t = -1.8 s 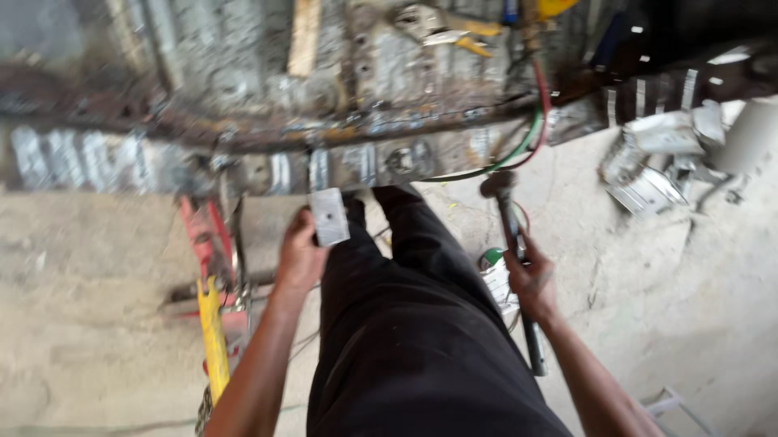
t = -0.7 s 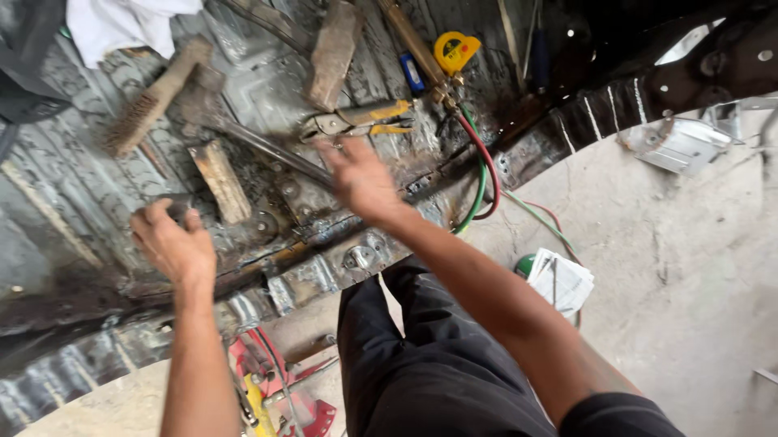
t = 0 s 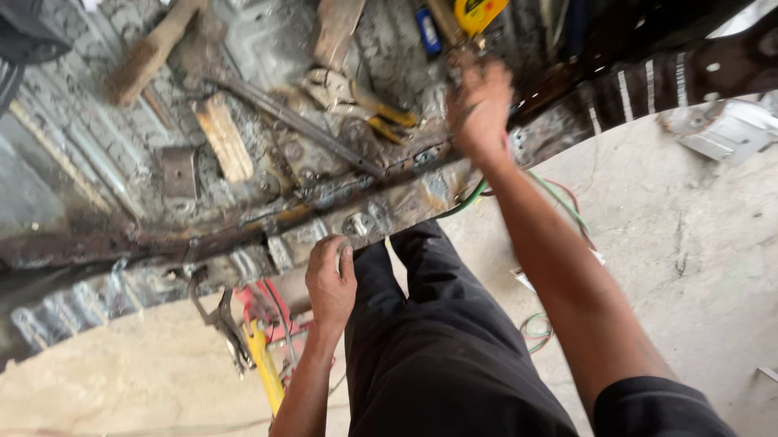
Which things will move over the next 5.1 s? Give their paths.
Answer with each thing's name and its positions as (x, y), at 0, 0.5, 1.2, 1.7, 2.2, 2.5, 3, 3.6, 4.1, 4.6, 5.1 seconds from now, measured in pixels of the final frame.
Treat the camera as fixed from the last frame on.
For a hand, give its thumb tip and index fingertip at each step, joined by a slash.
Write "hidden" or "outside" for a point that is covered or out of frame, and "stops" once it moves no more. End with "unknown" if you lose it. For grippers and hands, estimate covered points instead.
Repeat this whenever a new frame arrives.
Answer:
brass gas welding torch: (445, 22) (440, 52) (415, 253) (393, 277) (389, 272) (392, 272) (444, 268) (412, 236) (385, 237) (476, 268) (515, 202)
left hand: (348, 245)/(344, 237) (366, 294)/(361, 285) (373, 315)/(389, 296) (397, 321)/(406, 311) (396, 326)/(409, 311) (402, 331)/(407, 314) (343, 323)/(343, 319) (410, 368)/(425, 332) (306, 293)/(315, 280) (390, 242)/(385, 240) (415, 152)/(413, 142)
right hand: (442, 80)/(453, 34) (435, 118)/(440, 92) (432, 354)/(449, 328) (411, 385)/(423, 329) (409, 387)/(430, 316) (427, 381)/(436, 315) (458, 376)/(473, 311) (455, 349)/(456, 287) (422, 353)/(424, 289) (467, 359)/(500, 306) (521, 307)/(542, 252)

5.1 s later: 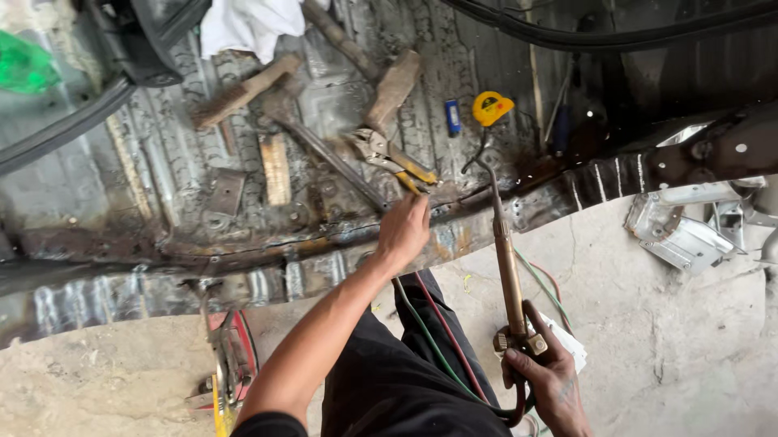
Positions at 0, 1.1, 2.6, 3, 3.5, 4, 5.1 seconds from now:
brass gas welding torch: (507, 261) (496, 233) (438, 355) (427, 364) (435, 367) (453, 330) (571, 170)
blue lighter: (452, 118) (499, 307) (297, 342) (288, 350) (285, 342) (329, 332) (435, 152)
short sledgehammer with rusty block head: (394, 91) (394, 91) (394, 91) (394, 91) (394, 91) (394, 91) (397, 74)
left hand: (428, 211)/(427, 203) (516, 315)/(507, 313) (274, 345)/(300, 334) (267, 348)/(295, 355) (264, 341)/(290, 348) (316, 322)/(330, 321) (416, 108)/(416, 70)
right hand: (510, 353)/(528, 307) (537, 333)/(535, 276) outside/(502, 389) outside/(491, 394) outside/(491, 394) (512, 433)/(503, 368) (626, 274)/(608, 274)

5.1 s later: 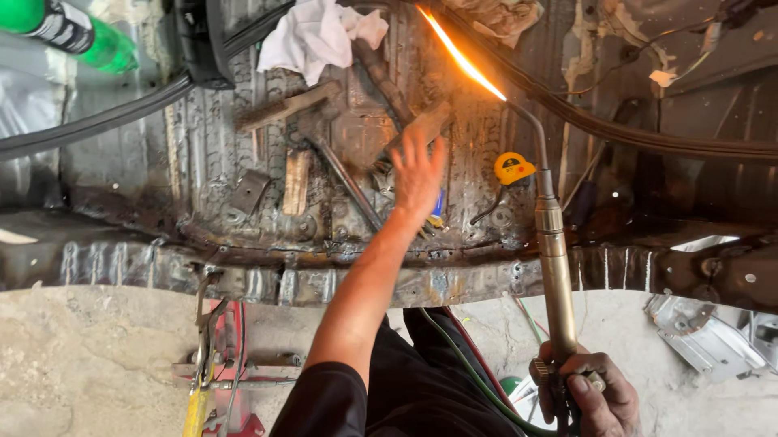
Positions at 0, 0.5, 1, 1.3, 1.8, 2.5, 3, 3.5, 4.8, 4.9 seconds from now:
brass gas welding torch: (554, 261) (536, 269) (538, 275) (527, 266) (504, 259) (374, 331) (352, 322) (309, 322) (262, 325) (260, 326)
short sledgehammer with rusty block head: (421, 129) (418, 128) (381, 140) (371, 147) stops
thin welding filler wire: hidden hidden hidden hidden hidden hidden (273, 359) (251, 350) (211, 334) (211, 334)
left hand: (431, 163)/(437, 131) (409, 155)/(408, 109) (362, 176)/(367, 129) (421, 182)/(420, 176) (436, 235)/(435, 235) (310, 377)/(310, 373) (277, 383)/(279, 378) (255, 377)/(259, 376) (209, 375)/(216, 372) (211, 374)/(216, 372)
right hand: (581, 377)/(566, 372) (573, 389)/(553, 381) (578, 387)/(556, 378) (565, 380)/(547, 352) (551, 372)/(537, 321) outside/(418, 373) (397, 410)/(395, 349) (343, 403)/(343, 346) (284, 396)/(292, 352) (282, 397)/(290, 352)

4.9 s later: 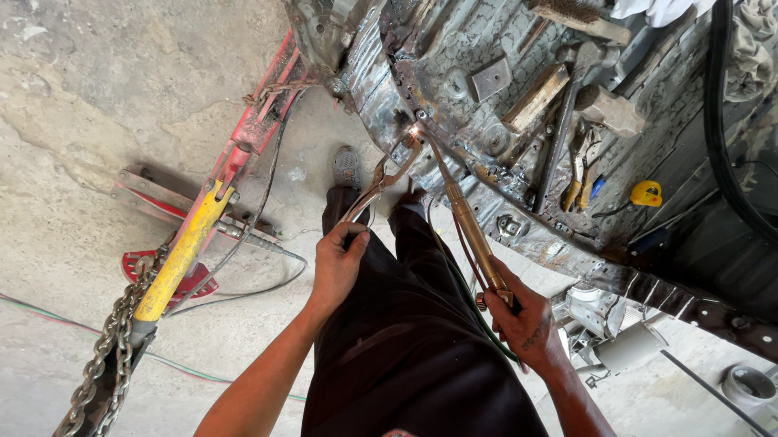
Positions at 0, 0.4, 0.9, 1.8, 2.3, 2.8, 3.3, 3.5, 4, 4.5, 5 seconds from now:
thin welding filler wire: (382, 194) (354, 191) (346, 195) (340, 197) (364, 199) (378, 197) (390, 192) (390, 192) (389, 188) stops
left hand: (367, 234)/(369, 234) (347, 229)/(350, 230) (338, 229)/(340, 229) (337, 225)/(337, 225) (353, 224)/(352, 222) (362, 222)/(364, 223) (373, 211)/(373, 216) (374, 207)/(375, 214) (371, 204)/(374, 212) stops
right hand: (488, 296)/(493, 258) (488, 294)/(492, 257) (482, 300)/(493, 257) (494, 312)/(505, 267) (502, 298)/(509, 249) (505, 295)/(512, 244) (505, 294)/(512, 245) (505, 294)/(513, 246) (507, 292)/(514, 243) stops

